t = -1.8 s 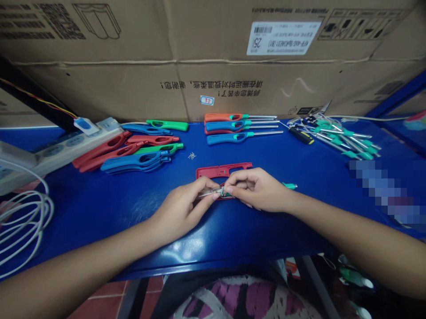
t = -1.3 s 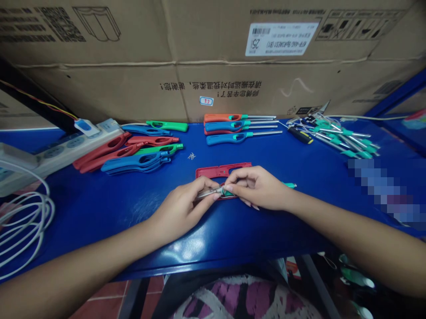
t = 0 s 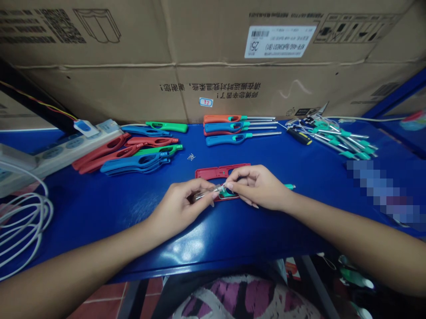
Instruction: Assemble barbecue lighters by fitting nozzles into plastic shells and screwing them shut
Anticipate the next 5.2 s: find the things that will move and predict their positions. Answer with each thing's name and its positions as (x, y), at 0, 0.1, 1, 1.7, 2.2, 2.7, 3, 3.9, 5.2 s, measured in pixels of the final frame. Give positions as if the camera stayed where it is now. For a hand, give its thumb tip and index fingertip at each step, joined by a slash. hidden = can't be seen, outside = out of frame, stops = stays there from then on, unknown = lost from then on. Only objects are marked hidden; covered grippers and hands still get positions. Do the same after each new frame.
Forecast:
clear lighter fuel tank: (206, 193) (206, 193) (207, 193) (206, 191) (205, 191) (201, 197) stops
left hand: (217, 195)/(218, 195) (217, 195)/(218, 195) (218, 197)/(217, 193) (217, 195)/(216, 191) (216, 192)/(217, 190) (211, 203)/(212, 194) (210, 202)/(209, 197) (208, 200)/(211, 202) (211, 201)/(210, 201)
right hand: (222, 188)/(228, 189) (222, 187)/(229, 189) (222, 189)/(229, 190) (222, 184)/(227, 187) (222, 186)/(226, 189) (227, 175)/(229, 183) (226, 177)/(228, 183) (234, 214)/(211, 199) (232, 218)/(214, 199)

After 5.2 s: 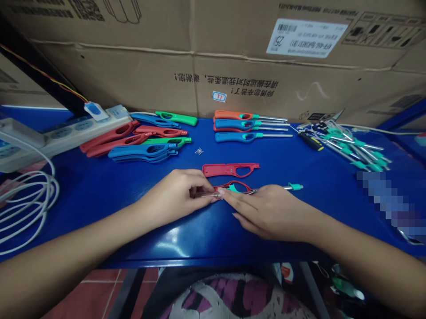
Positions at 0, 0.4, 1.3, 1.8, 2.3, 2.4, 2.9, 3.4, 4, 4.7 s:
clear lighter fuel tank: (206, 195) (211, 193) (212, 191) (220, 190) stops
left hand: (217, 197)/(216, 197) (214, 194)/(216, 193) (213, 195)/(215, 187) (218, 206)/(235, 197) (217, 206)/(236, 197) (218, 206)/(236, 198) (218, 205)/(240, 196) (219, 206)/(241, 196) (219, 205)/(240, 196) (232, 193)/(233, 193)
right hand: (237, 216)/(220, 195) (239, 195)/(228, 184) (248, 191)/(243, 189) (246, 193)/(247, 194) (250, 190)/(247, 190) (250, 190)/(246, 190) (246, 188)/(245, 189) (245, 192)/(244, 190) stops

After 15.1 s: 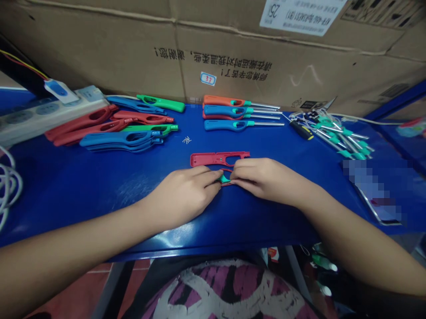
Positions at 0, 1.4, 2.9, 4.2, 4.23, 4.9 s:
left hand: (219, 191)/(220, 188) (220, 190)/(225, 186) (218, 189)/(222, 187) (219, 188)/(228, 184) stops
right hand: (233, 183)/(235, 187) (232, 181)/(233, 186) (240, 189)/(231, 186) stops

